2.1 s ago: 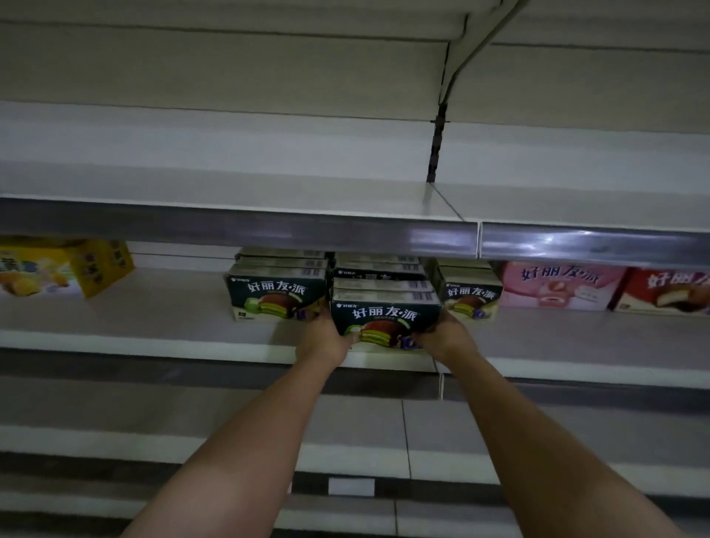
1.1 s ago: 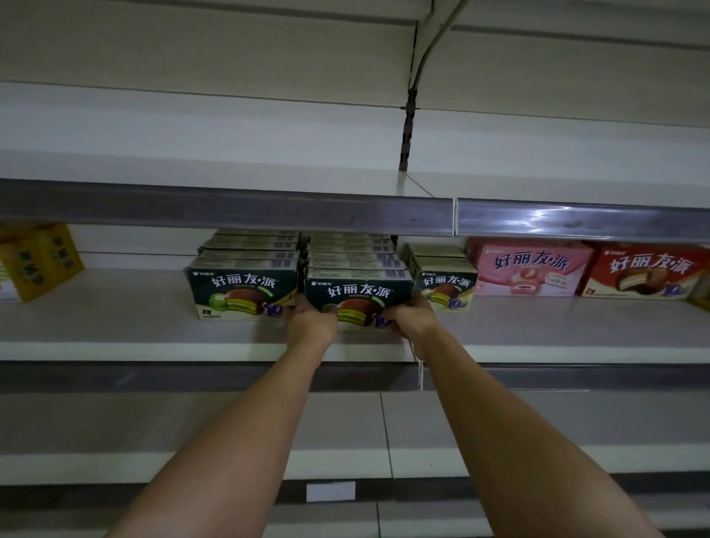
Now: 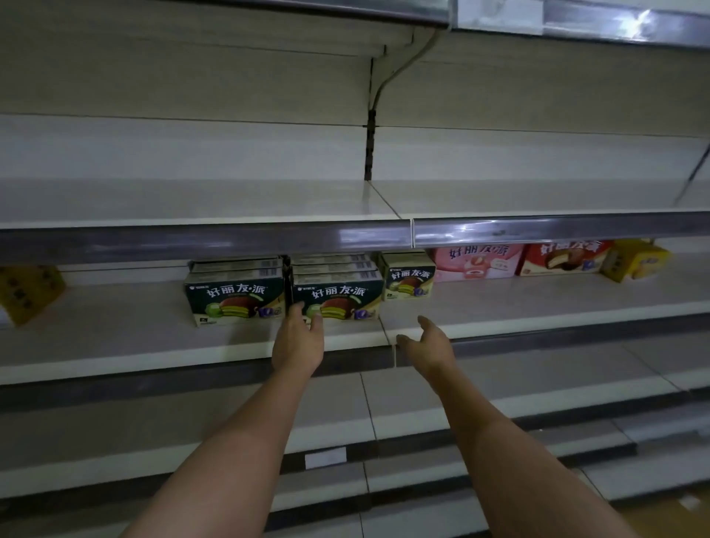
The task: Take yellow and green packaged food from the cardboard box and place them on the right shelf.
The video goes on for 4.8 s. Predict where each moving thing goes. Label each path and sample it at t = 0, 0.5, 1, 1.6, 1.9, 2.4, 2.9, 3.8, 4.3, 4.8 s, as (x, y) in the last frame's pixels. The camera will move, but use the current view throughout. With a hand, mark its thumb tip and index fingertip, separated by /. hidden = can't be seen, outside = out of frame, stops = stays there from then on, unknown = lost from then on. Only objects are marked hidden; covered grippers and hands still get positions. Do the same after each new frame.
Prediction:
left hand: (314, 310)/(302, 301) (393, 388)/(387, 382) outside outside outside outside outside outside outside outside
right hand: (399, 335)/(419, 316) (486, 435)/(512, 430) outside unknown

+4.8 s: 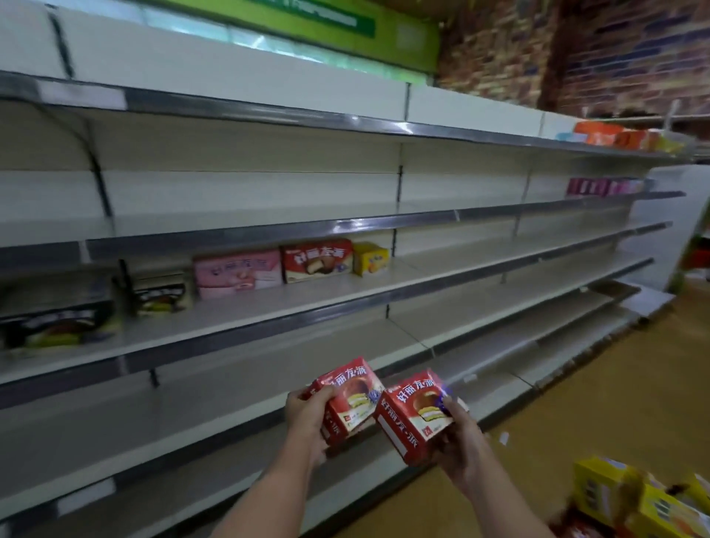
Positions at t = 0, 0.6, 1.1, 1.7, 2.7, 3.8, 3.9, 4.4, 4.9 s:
small red Orion pie box: (348, 399) (239, 385) (312, 345) (363, 302) (406, 253) (421, 245) (422, 247) (414, 245) (404, 241)
small red Orion pie box: (415, 415) (300, 367) (357, 338) (397, 307) (425, 260) (423, 262) (425, 263) (417, 261) (405, 256)
left hand: (343, 392)/(321, 390) (236, 371)/(216, 372) (313, 332)/(300, 337) (373, 292)/(369, 304) (405, 242)/(414, 258) (428, 266)/(413, 258) (428, 272)/(419, 265) (417, 271)/(403, 255) (401, 263)/(389, 257)
right hand: (437, 403)/(428, 418) (317, 358)/(306, 369) (375, 341)/(356, 351) (408, 305)/(399, 315) (431, 262)/(426, 262) (432, 267)/(426, 258) (433, 269)/(427, 261) (424, 261)/(422, 259) (415, 259)/(411, 255)

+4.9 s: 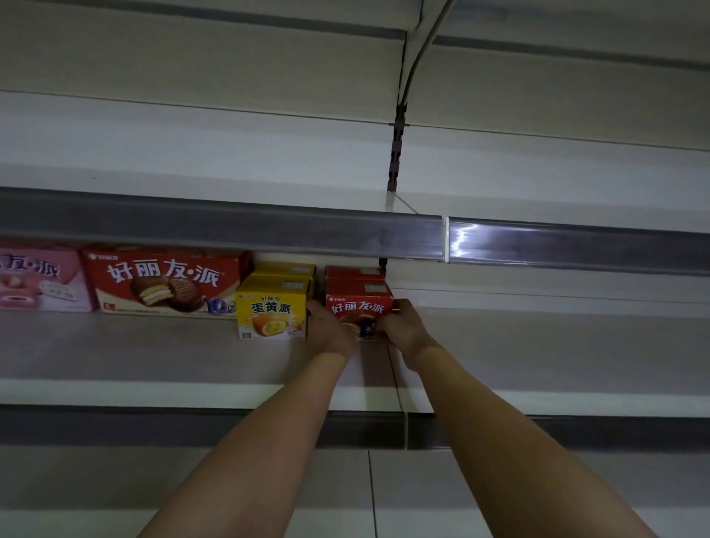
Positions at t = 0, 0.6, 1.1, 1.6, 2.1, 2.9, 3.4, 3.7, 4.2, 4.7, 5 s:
left hand: (339, 326)/(319, 306) (339, 321)/(327, 312) (329, 346)/(312, 338) outside unknown
right hand: (371, 326)/(378, 311) (374, 330)/(368, 316) (396, 320)/(390, 332) (326, 402)/(316, 404) outside unknown

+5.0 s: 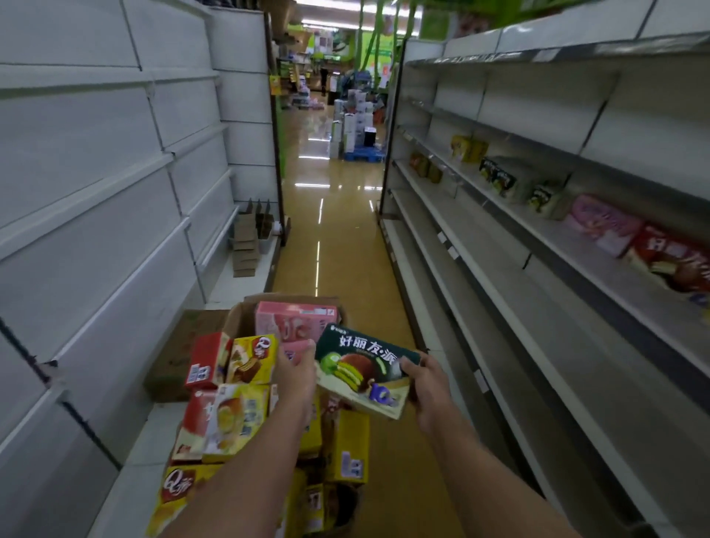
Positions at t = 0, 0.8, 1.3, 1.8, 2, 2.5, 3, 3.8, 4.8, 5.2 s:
dark green Orion pie box: (364, 369) (511, 320) (474, 273) (439, 251) (433, 237) (440, 204) (441, 175) (467, 165) (479, 168) (480, 166)
left hand: (310, 340)/(293, 342) (488, 318)/(466, 298) (459, 272)/(442, 262) (429, 251)/(417, 244) (423, 237)/(413, 232) (432, 204)/(423, 198) (435, 174)/(432, 168) (460, 166)/(463, 160) (472, 171)/(481, 163) (472, 170)/(480, 162)
right hand: (395, 363)/(400, 359) (521, 328)/(530, 312) (487, 279)/(491, 267) (450, 257)/(454, 251) (443, 244)/(448, 239) (449, 210)/(458, 208) (452, 180)/(465, 181) (475, 169)/(490, 171) stops

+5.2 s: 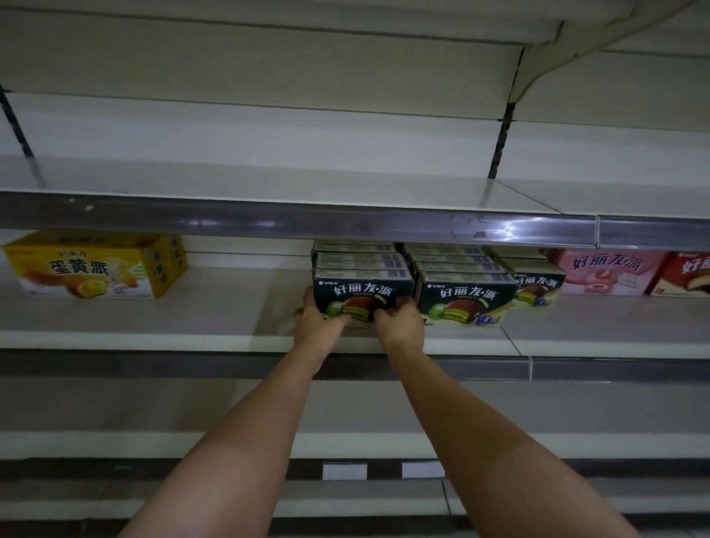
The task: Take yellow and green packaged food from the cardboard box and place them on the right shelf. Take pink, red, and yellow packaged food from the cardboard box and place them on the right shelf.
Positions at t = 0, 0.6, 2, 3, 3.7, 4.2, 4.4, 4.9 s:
left hand: (353, 317)/(317, 282) (353, 315)/(340, 308) outside unknown
right hand: (378, 311)/(392, 302) (427, 324)/(442, 317) unknown

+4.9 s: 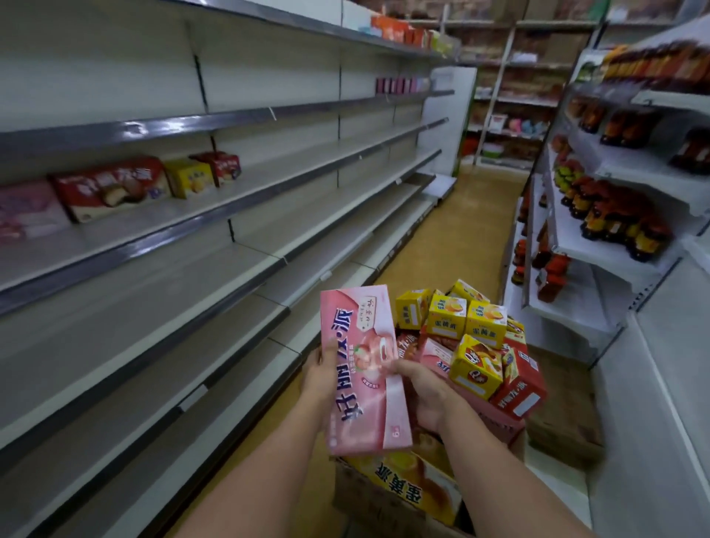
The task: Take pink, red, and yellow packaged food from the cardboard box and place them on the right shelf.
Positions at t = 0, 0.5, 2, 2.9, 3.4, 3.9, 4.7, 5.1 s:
pink strawberry Orion pie box: (364, 368) (264, 356) (26, 259) (16, 230) (7, 224) (0, 224) stops
left hand: (333, 333)/(334, 352) (223, 353)/(179, 355) outside outside outside outside (50, 224)/(60, 236) (129, 230)/(137, 236)
right hand: (377, 374)/(371, 378) (271, 329)/(266, 355) (74, 248)/(100, 239) (58, 223)/(64, 218) (55, 222)/(59, 216) (54, 221)/(54, 217) (107, 211)/(127, 213) (168, 229)/(189, 232)

